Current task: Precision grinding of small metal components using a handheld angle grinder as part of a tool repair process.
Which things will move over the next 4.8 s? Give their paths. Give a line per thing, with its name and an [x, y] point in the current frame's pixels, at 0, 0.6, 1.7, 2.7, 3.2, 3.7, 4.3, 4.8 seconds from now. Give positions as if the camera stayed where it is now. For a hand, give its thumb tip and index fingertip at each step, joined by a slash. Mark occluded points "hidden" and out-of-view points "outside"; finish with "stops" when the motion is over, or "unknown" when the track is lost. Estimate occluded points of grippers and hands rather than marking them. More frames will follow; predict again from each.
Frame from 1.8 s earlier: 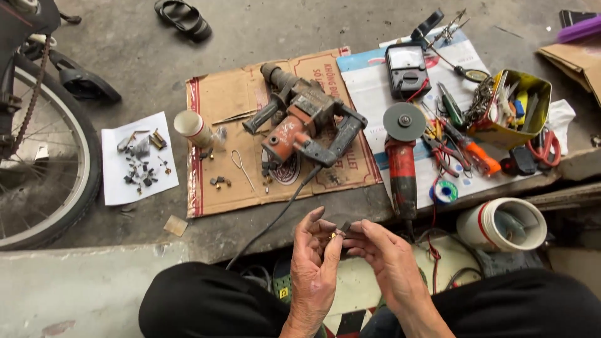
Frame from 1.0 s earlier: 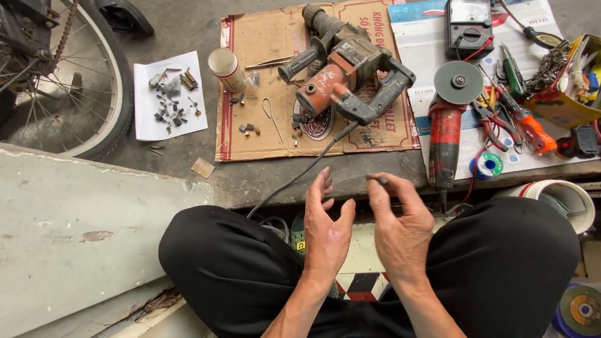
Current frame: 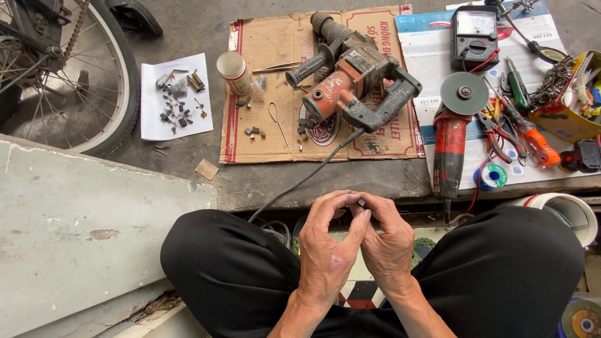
small carbon brush with spring: [361, 203] [351, 206] [336, 203] [313, 92] [309, 92] [316, 89] [320, 101] [314, 99]
left hand: [366, 219]/[359, 199] [354, 217]/[350, 202] [332, 210]/[334, 198] [311, 98]/[312, 92] [307, 94]/[307, 94] [313, 93]/[315, 88] [317, 107]/[317, 92] [320, 102]/[321, 88]
right hand: [352, 211]/[354, 195] [351, 223]/[355, 202] [344, 228]/[350, 200] [386, 155]/[397, 139] [384, 158]/[394, 142] [384, 158]/[393, 143] [381, 154]/[390, 138] [381, 153]/[391, 138]

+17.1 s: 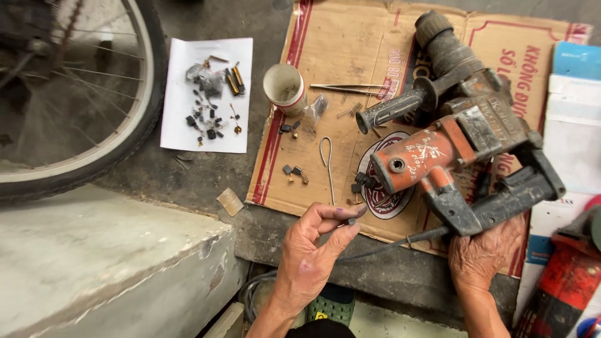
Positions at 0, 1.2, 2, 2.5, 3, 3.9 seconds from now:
small carbon brush with spring: [350, 222] outside outside outside outside hidden
red angle grinder: [568, 277] [568, 277] [568, 277] [568, 277] [568, 277] outside
left hand: [353, 235]/[351, 220] outside outside outside outside [473, 290]/[488, 277]
right hand: [465, 219]/[503, 202] outside outside outside outside [589, 271]/[591, 267]

